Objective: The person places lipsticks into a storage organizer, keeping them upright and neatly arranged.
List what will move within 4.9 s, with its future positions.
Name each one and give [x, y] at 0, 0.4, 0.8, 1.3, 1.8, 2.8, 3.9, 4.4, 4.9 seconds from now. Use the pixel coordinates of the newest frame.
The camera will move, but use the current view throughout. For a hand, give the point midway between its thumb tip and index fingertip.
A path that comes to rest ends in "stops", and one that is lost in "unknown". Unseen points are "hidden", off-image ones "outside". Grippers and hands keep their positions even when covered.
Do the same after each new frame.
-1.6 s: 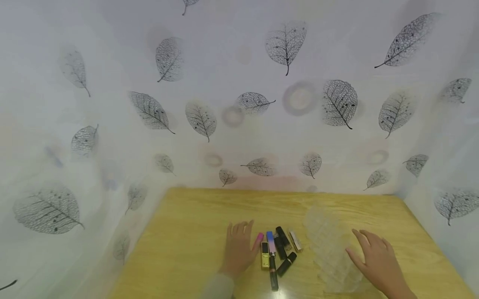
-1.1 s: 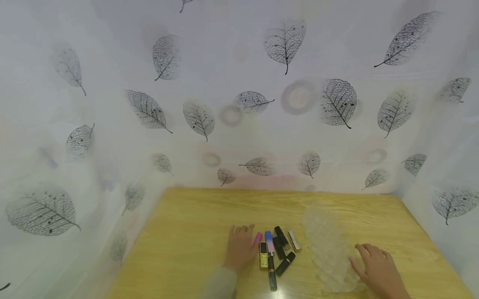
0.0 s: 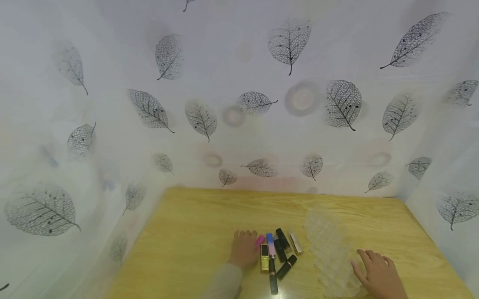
pink lipstick: [260, 242] [260, 242] [260, 241] [258, 233] [273, 232] [292, 237] [293, 237] [294, 230] [297, 229]
left hand: [257, 242] [256, 244] [256, 243] [256, 234] [271, 233] [290, 235] [291, 232] [293, 228] [298, 226]
right hand: [354, 259] [355, 259] [354, 258] [354, 259] [355, 259] [317, 236] [301, 241] [302, 236] [299, 239]

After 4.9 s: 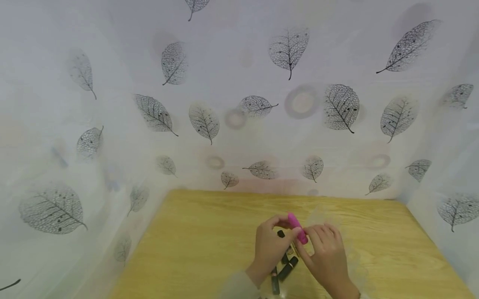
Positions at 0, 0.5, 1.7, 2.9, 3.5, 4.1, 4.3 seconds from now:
pink lipstick: [297, 228] [295, 228] [295, 231] [323, 212] [323, 214] [323, 220] [322, 222]
left hand: [299, 225] [296, 224] [298, 229] [325, 216] [325, 217] [324, 224] [323, 225]
right hand: [300, 238] [321, 239] [357, 259] stops

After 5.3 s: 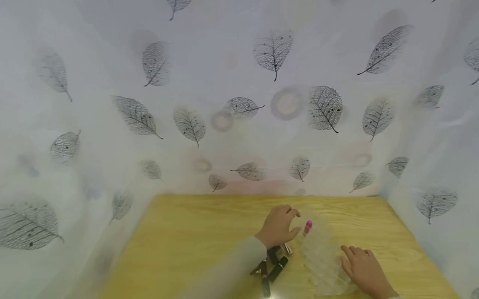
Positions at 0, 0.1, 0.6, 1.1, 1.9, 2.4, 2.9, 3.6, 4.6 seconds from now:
square gold and black lipstick: [256, 259] [256, 259] [256, 259] [257, 255] [258, 254] [258, 253] [256, 254] [250, 249] [264, 228]
left hand: [299, 223] [294, 228] [263, 249] [258, 252] [259, 252] [257, 253] [254, 256] [250, 255] [264, 227]

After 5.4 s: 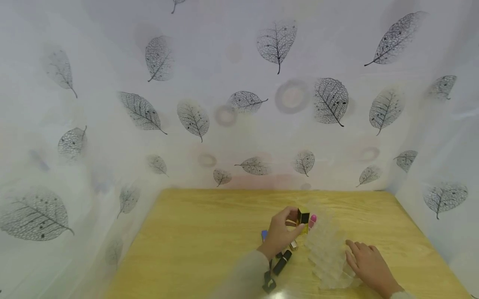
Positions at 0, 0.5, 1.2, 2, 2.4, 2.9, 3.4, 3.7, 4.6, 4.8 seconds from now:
square gold and black lipstick: [303, 222] [312, 212] [310, 216] [309, 224] stops
long black lipstick with copper band: [268, 271] [268, 271] [268, 271] [268, 271] [268, 271] [268, 271] [269, 259] stops
left hand: [304, 219] [313, 212] [312, 217] [310, 225] [295, 221] [267, 231] [270, 255] [270, 260] [266, 264] [265, 264]

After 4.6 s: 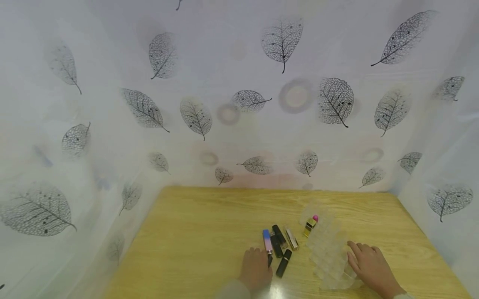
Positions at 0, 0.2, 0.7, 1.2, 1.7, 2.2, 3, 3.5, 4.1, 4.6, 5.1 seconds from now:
long black lipstick with copper band: [269, 261] [269, 261] [268, 260] [266, 254] [270, 237] [273, 223] [276, 225] [279, 224] [309, 223] [325, 216] [328, 217]
left hand: [267, 264] [266, 264] [265, 264] [264, 257] [273, 239] [276, 224] [277, 224] [282, 221] [312, 219] [327, 214] [330, 216]

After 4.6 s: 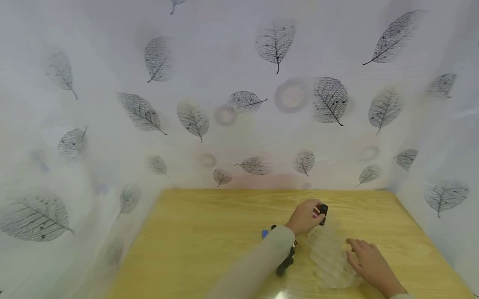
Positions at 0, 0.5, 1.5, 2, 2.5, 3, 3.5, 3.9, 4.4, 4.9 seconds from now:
long black lipstick with copper band: [323, 214] [326, 215] [324, 219] [320, 221] [318, 226] stops
black lipstick with thin gold band: [286, 263] [286, 263] [286, 263] [286, 263] [286, 263] [286, 263] [284, 255] [289, 262] [292, 266] [296, 271]
left hand: [325, 213] [328, 214] [325, 220] [323, 220] [311, 211] [286, 236] [287, 256] [287, 266] [292, 270] [294, 274]

